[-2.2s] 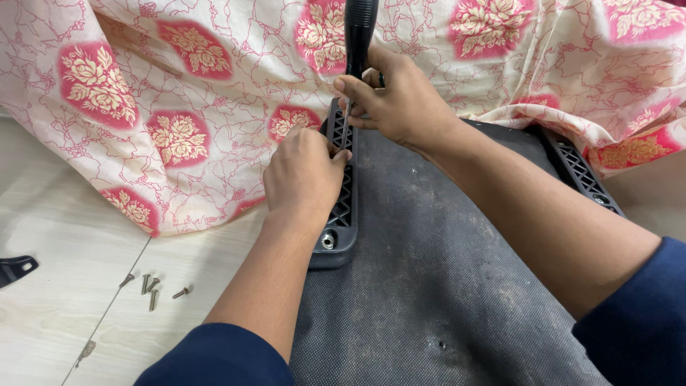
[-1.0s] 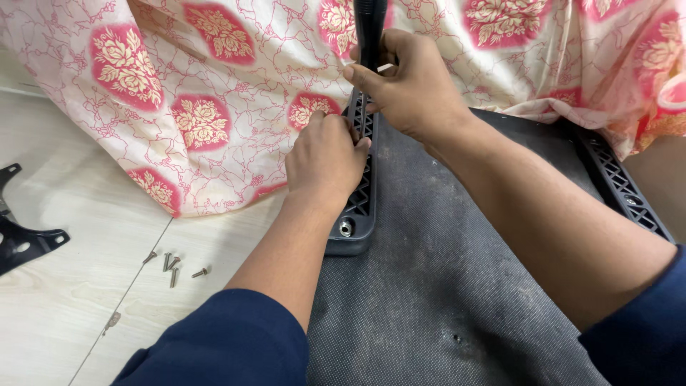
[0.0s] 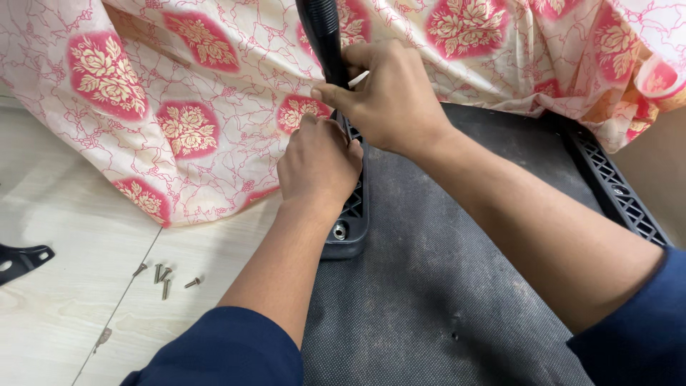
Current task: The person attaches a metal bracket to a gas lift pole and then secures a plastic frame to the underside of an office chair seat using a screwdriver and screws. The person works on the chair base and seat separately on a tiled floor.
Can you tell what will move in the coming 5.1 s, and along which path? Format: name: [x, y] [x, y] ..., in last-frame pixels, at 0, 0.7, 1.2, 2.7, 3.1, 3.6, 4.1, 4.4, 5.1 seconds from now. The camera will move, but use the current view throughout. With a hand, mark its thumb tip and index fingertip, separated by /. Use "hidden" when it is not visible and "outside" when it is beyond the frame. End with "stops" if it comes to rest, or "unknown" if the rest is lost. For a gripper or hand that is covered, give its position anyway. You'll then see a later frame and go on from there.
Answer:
black-handled screwdriver: [334, 66] [368, 55] [374, 54] [363, 54] [380, 52] [386, 60] [344, 58] [371, 50] [391, 61]
left hand: [358, 146]/[340, 149] [360, 137]/[343, 122] [360, 137]/[350, 143] [354, 139]/[350, 143] [326, 145]/[335, 125] [366, 166]/[358, 177] [363, 164]/[357, 176] [363, 161]/[355, 176] [360, 153]/[358, 172]
right hand: [322, 90]/[341, 73] [341, 80]/[353, 77] [357, 72]/[360, 65] [359, 64]/[356, 57] [363, 60]/[377, 60] [369, 74]/[385, 68] [328, 81]/[344, 83] [345, 58]/[365, 63] [367, 79]/[406, 32]

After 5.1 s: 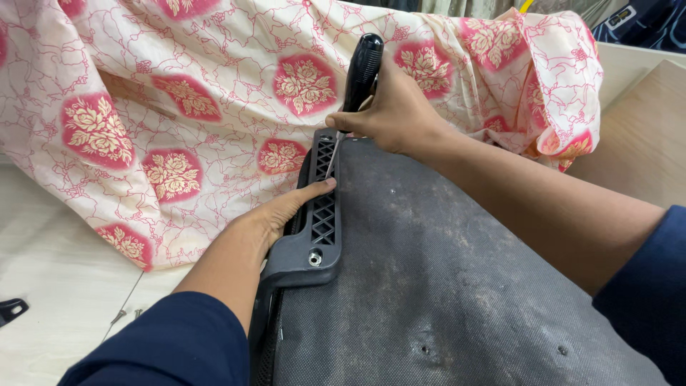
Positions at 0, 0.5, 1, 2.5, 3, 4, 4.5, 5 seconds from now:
black-handled screwdriver: [353, 103] [349, 107] [338, 103] [350, 99] [351, 112] [362, 116] [356, 116] [360, 120]
right hand: [333, 119]/[363, 79] [335, 123]/[370, 5] [330, 84]/[319, 36] [342, 90]/[357, 52] [354, 109]/[355, 82] [361, 108]/[379, 95] [364, 128]/[364, 98] [370, 130]/[372, 106]

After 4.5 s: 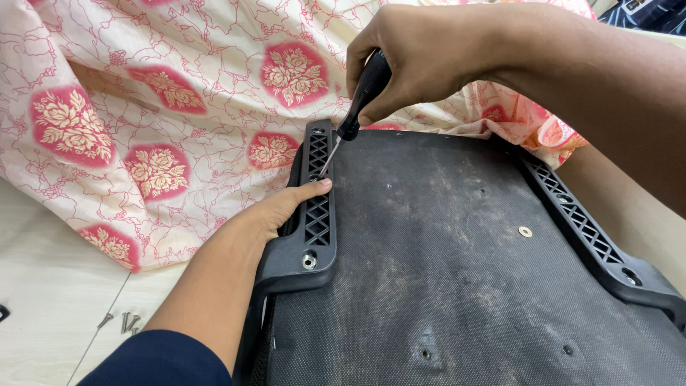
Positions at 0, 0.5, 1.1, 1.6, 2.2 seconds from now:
right hand: [367, 123]/[367, 91] [373, 125]/[374, 99] [371, 120]/[375, 83] [376, 121]/[375, 90] [376, 120]/[386, 94]

